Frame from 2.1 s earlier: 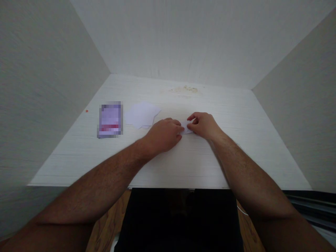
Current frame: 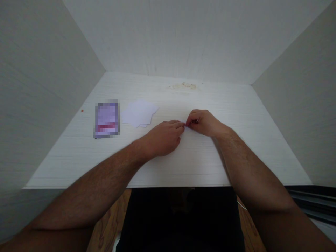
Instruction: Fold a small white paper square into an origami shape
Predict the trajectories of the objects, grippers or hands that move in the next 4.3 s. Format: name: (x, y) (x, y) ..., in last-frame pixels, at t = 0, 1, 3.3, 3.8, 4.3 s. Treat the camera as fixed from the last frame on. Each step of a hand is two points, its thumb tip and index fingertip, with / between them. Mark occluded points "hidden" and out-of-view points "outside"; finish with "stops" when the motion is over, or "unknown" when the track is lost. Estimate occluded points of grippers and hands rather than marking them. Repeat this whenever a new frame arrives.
left hand: (180, 136)/(185, 130) (180, 137)/(187, 132) (179, 131)/(183, 134) (178, 131)/(184, 135) (176, 133)/(180, 135)

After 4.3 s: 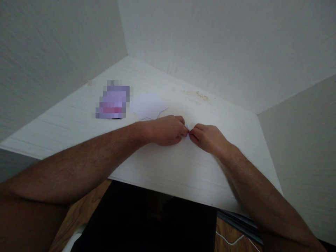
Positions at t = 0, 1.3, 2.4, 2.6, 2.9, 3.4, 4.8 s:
left hand: (180, 137)/(182, 141) (180, 134)/(190, 135) stops
right hand: (191, 135)/(193, 136) (197, 139)/(190, 137) (196, 138)/(189, 131) (197, 137)/(189, 129) (196, 136)/(187, 126) (197, 136)/(188, 127) (202, 142)/(190, 133)

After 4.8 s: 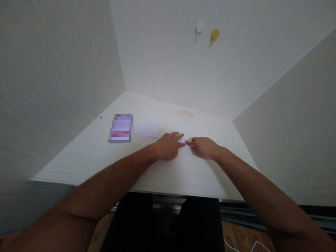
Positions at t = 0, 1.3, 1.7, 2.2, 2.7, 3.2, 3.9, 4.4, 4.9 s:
small folded white paper: (183, 141) (183, 133) (186, 132) (187, 134) (188, 134) (188, 134) (187, 132) (186, 132) (184, 131)
left hand: (176, 150)/(185, 145) (182, 134)/(182, 130) (184, 132)/(183, 131) (186, 132)/(183, 132) (186, 134)/(183, 133) (186, 133)/(183, 133) (184, 131)/(181, 131) (186, 134)/(185, 128) (184, 134)/(181, 125)
right hand: (195, 148)/(185, 143) (188, 133)/(190, 131) (190, 130)/(194, 129) (189, 131)/(191, 130) (188, 132)/(191, 131) (189, 132)/(191, 130) (190, 132)/(191, 127) (189, 132)/(190, 128) (187, 133)/(189, 126)

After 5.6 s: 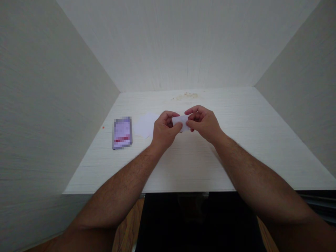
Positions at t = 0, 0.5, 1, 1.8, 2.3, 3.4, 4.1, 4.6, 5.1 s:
right hand: (187, 123)/(187, 115) (186, 122)/(187, 114) (186, 121)/(186, 118) (187, 122)/(191, 123) (186, 123)/(185, 121) (188, 124)/(187, 123) (189, 125)/(186, 125) (189, 121)/(187, 119) (186, 122)/(188, 123)

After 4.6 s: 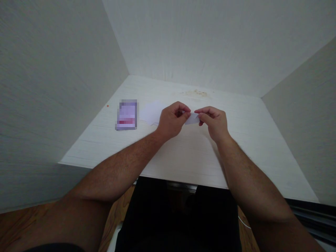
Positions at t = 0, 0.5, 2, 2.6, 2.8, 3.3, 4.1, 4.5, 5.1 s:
left hand: (190, 114)/(188, 113) (189, 115)/(188, 114) (194, 115)/(190, 114) (193, 113)/(190, 114) (193, 112)/(190, 114) (192, 111)/(189, 111) (190, 110)/(190, 111) (190, 107)/(190, 112) (192, 112)/(192, 115)
right hand: (197, 115)/(196, 113) (195, 116)/(196, 117) (191, 116)/(194, 120) (193, 117)/(195, 120) (193, 116)/(194, 120) (194, 117)/(193, 119) (194, 117)/(194, 119) (194, 116)/(194, 119) (194, 118)/(195, 122)

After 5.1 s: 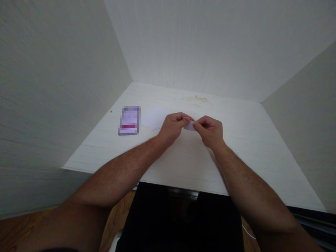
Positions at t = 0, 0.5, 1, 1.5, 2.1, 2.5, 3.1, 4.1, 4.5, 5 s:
left hand: (192, 118)/(192, 121) (193, 122)/(190, 124) (191, 121)/(189, 121) (193, 123)/(189, 122) stops
right hand: (194, 124)/(195, 128) (192, 123)/(195, 128) (194, 123)/(197, 126) (195, 123)/(197, 125) (195, 126)/(195, 127) (196, 125)/(195, 127) (197, 125)/(197, 126) (193, 123)/(195, 126) (193, 123)/(195, 123) (196, 124)/(194, 119)

